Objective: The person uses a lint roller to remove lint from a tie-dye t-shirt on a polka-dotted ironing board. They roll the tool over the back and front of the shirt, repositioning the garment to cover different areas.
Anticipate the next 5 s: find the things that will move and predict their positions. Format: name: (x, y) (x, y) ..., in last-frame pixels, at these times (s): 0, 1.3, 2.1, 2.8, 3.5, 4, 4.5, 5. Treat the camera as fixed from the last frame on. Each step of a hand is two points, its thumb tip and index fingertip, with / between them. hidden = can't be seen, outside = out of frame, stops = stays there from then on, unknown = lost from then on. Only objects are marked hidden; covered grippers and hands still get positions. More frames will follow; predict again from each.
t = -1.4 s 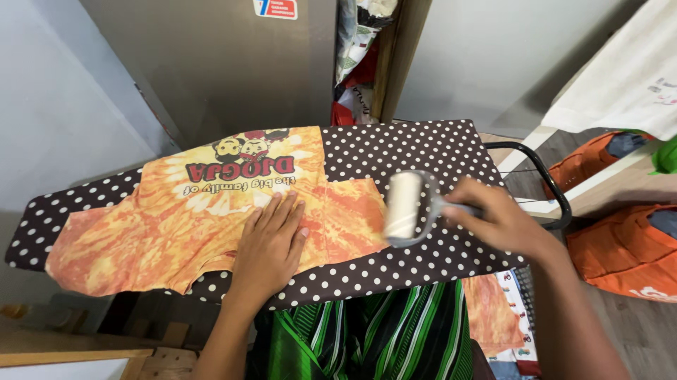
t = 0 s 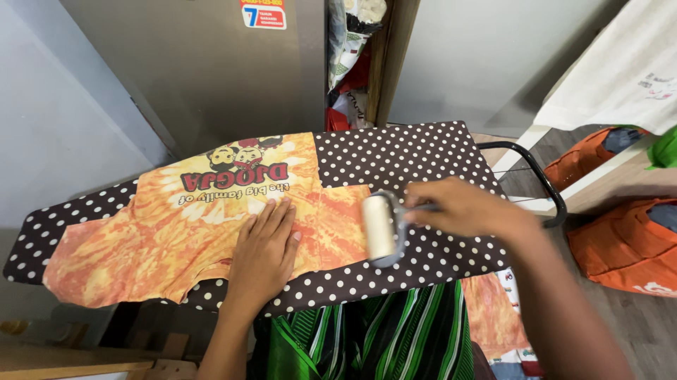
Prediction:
grey-handled lint roller: (396, 224) (387, 185) (394, 183) (371, 185) (365, 183) (375, 182) (376, 181) (346, 184)
right hand: (407, 219)/(411, 212) (399, 171)/(397, 171) (406, 168)/(406, 172) (381, 169)/(380, 171) (378, 170)/(376, 170) (383, 169)/(384, 170) (387, 167)/(388, 169) (361, 170)/(365, 173)

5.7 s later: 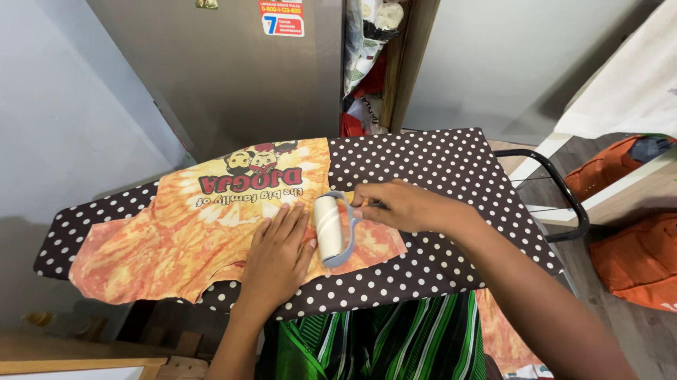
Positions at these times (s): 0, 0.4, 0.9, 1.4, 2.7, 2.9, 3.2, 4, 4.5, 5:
grey-handled lint roller: (346, 225) (401, 215) (403, 219) (361, 247) (490, 180) stops
orange tie-dye t-shirt: (233, 217) (233, 217) (233, 217) (233, 217) (250, 201) (261, 174) (236, 133) (288, 92) (297, 166) (307, 181)
left hand: (313, 242)/(304, 213) (313, 240)/(304, 211) (311, 242)/(303, 213) (309, 239)/(302, 213) (240, 189)/(251, 175) (214, 144)/(221, 149) (201, 84)/(173, 78) (208, 47)/(217, 31) (205, 159)/(215, 154) (229, 220)/(235, 209)
right hand: (362, 214)/(363, 208) (413, 206)/(414, 207) (420, 210)/(418, 209) (374, 238)/(372, 229) (428, 191)/(454, 152) (350, 192)/(364, 135) (344, 137)/(345, 127) (436, 82)/(427, 87) (425, 163)/(421, 157) (439, 200)/(427, 190)

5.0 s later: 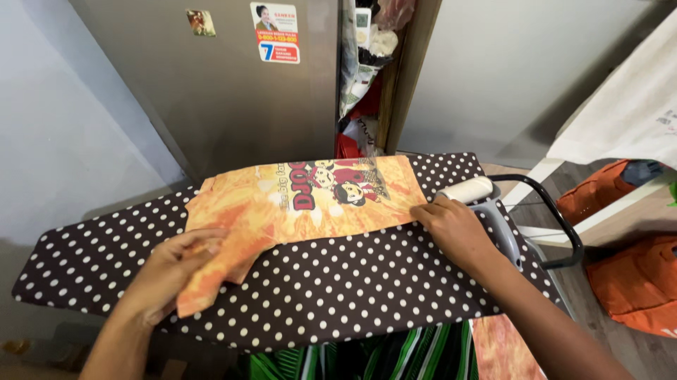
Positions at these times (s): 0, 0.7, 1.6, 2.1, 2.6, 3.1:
orange tie-dye t-shirt: (296, 206) (309, 228) (307, 239) (311, 241) stops
left hand: (215, 247)/(223, 235) (221, 320)/(230, 279) (215, 369)/(195, 368) (240, 292)/(224, 253) (243, 299)/(228, 256) (339, 288)/(324, 239)
right hand: (430, 226)/(419, 215) (459, 253)/(444, 237) (418, 290)/(423, 264) (308, 353)/(285, 340) outside/(326, 346) (392, 260)/(407, 217)

